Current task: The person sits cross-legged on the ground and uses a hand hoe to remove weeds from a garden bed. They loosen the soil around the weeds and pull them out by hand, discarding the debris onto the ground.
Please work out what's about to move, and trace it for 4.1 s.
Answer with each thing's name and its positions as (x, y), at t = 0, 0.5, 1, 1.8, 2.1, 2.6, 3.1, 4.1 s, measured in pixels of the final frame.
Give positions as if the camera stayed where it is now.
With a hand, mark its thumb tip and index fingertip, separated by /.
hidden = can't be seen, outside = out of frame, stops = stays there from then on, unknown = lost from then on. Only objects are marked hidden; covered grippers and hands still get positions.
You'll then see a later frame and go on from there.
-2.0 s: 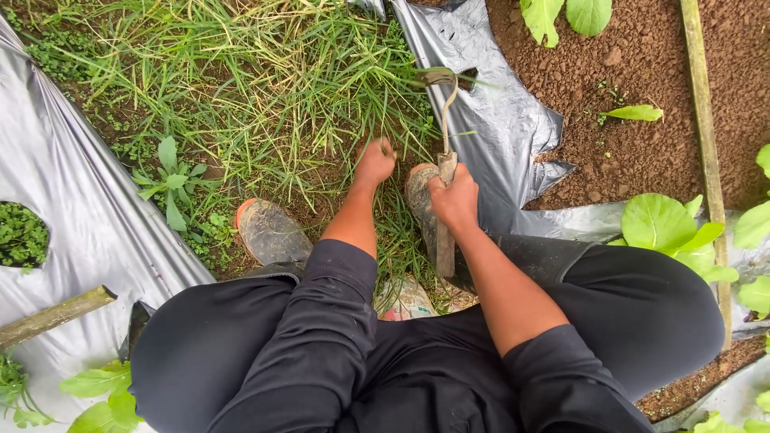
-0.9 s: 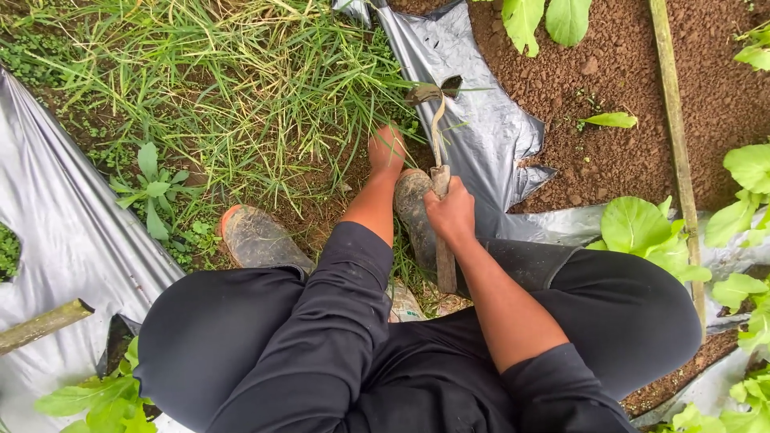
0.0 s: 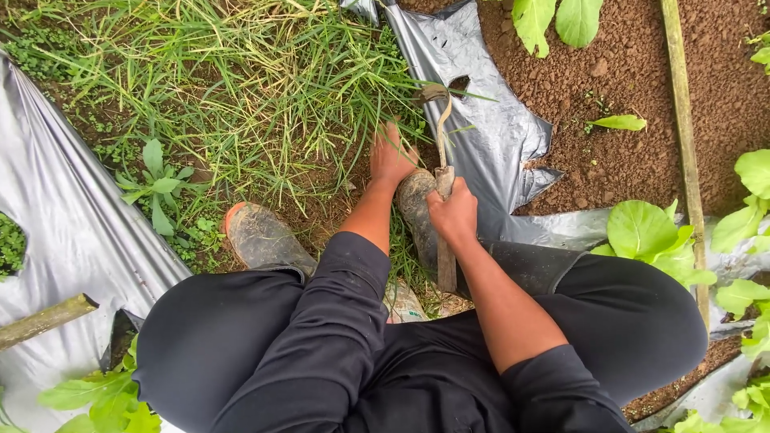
left hand: (413, 147)/(391, 125) (407, 124)/(405, 128) (383, 157)/(375, 149) (408, 122)/(397, 110) (412, 112)/(412, 106) (399, 115)/(382, 108) (405, 116)/(397, 117) (401, 133)/(392, 125)

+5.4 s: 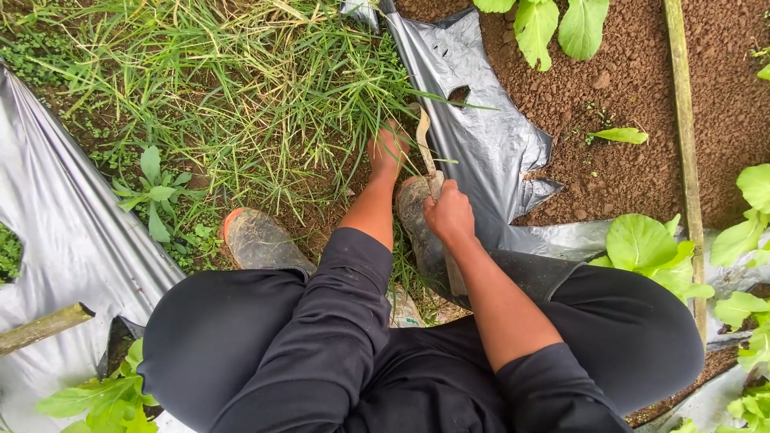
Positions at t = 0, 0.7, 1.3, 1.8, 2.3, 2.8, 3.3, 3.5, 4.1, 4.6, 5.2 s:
hand hoe with wooden handle: (436, 182) (434, 170) (433, 167) (433, 168) (430, 171) (414, 172) (402, 155) (398, 163) (391, 148) stops
left hand: (405, 139)/(400, 139) (386, 108)/(379, 109) (395, 127)/(389, 124) (391, 144)/(383, 141) (394, 146)/(380, 135) (345, 107)/(327, 86) (333, 106)/(332, 92) (347, 117)/(351, 99) (355, 112)/(356, 104) (351, 101)/(358, 103) (355, 114)/(357, 97)
right hand: (430, 200)/(444, 198) (423, 188)/(436, 187) (422, 183)/(434, 182) (419, 187)/(434, 186) (414, 185)/(429, 185) (404, 185)/(413, 186) (391, 168)/(397, 169) (386, 179)/(391, 182) (382, 162)/(388, 164) stops

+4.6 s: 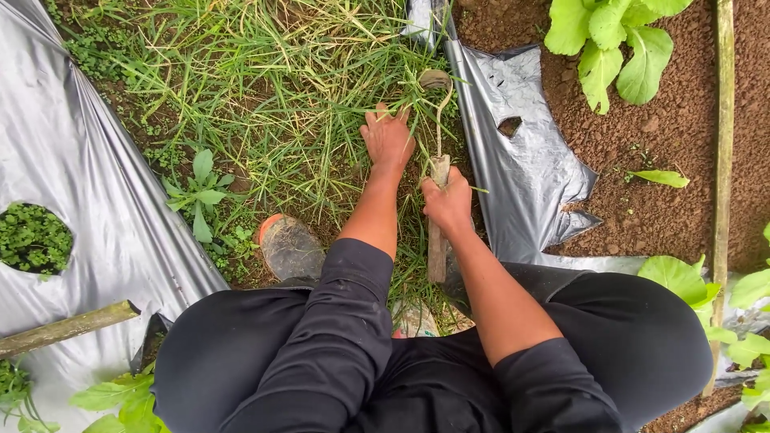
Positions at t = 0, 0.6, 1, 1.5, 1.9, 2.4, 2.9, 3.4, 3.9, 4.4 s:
left hand: (397, 119)/(403, 121) (396, 130)/(399, 113) (403, 118)/(400, 125) (397, 116)/(385, 113) (395, 123)/(391, 126) (395, 123)/(392, 127) (394, 123)/(392, 132) stops

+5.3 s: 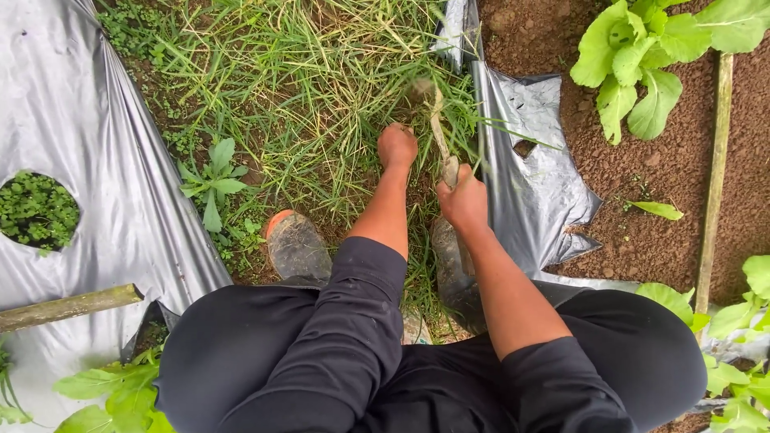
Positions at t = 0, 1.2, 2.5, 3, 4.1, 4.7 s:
hand hoe with wooden handle: (451, 167) (455, 156) (454, 158) (458, 160) (498, 163) (495, 155)
bunch of grassy weeds: (405, 114) (408, 117) (405, 119) (400, 152) (450, 116) (444, 104)
left hand: (410, 132)/(411, 139) (411, 134)/(409, 141) (406, 138)/(404, 146) (405, 165)/(406, 165) (431, 109)/(437, 105) (435, 115)/(433, 109)
right hand: (442, 184)/(453, 183) (449, 173)/(460, 167) (448, 173)/(461, 167) (455, 176)/(464, 171) (485, 173)/(488, 181) (476, 166)/(485, 173)

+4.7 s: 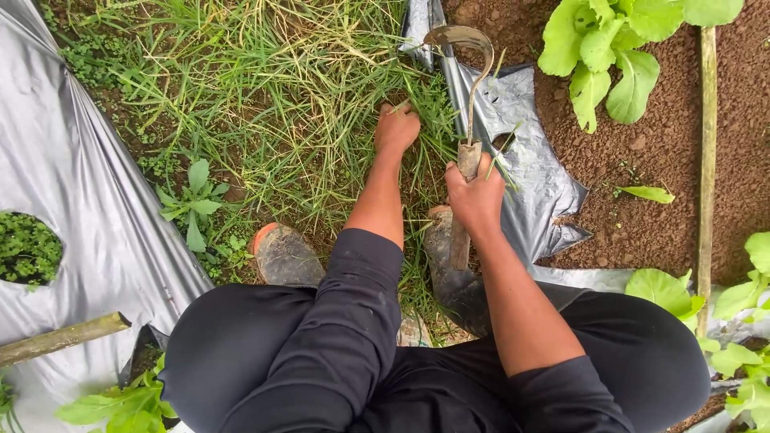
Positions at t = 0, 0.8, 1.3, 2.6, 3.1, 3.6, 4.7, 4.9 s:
hand hoe with wooden handle: (469, 155) (449, 165) (448, 168) (443, 169) stops
bunch of grassy weeds: (421, 103) (394, 115) (398, 116) (393, 120) (394, 138) (395, 135) (394, 142) (395, 143)
left hand: (413, 116)/(411, 109) (400, 135)/(395, 121) (408, 139)/(401, 131) (400, 137)/(399, 137) (404, 155)/(408, 160) (391, 147)/(396, 151) stops
right hand: (451, 167)/(461, 173) (437, 181)/(449, 180) (434, 184)/(447, 186) (435, 188)/(448, 187) (430, 185)/(443, 181) (432, 178)/(444, 175) (433, 180)/(443, 179) (437, 184)/(447, 182)

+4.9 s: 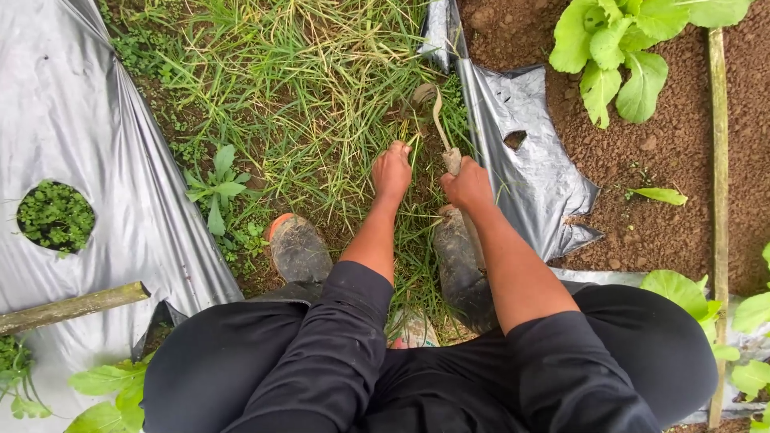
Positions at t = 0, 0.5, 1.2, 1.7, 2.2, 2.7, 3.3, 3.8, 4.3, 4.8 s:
hand hoe with wooden handle: (451, 160) (447, 160) (464, 173) (472, 189) (467, 195) (469, 190) (468, 189) (463, 193) (470, 191) (463, 197)
bunch of grassy weeds: (408, 140) (406, 148) (409, 226) hidden hidden hidden hidden hidden hidden hidden
left hand: (403, 148)/(409, 152) (402, 158)/(405, 164) (439, 245)/(429, 238) (434, 162)/(440, 156) (410, 141)/(410, 140) (415, 145)/(411, 145) (415, 149)/(411, 153) (409, 156)/(409, 160) (418, 194)/(419, 197) (422, 169)/(413, 171)
right hand: (447, 177)/(457, 177) (444, 179)/(454, 179) (455, 193)/(461, 188) (459, 206)/(471, 205) (457, 207)/(466, 208) (457, 204)/(466, 204) (453, 203)/(462, 204) (449, 208)/(457, 214) (458, 207)/(464, 210) (454, 214)/(461, 213)

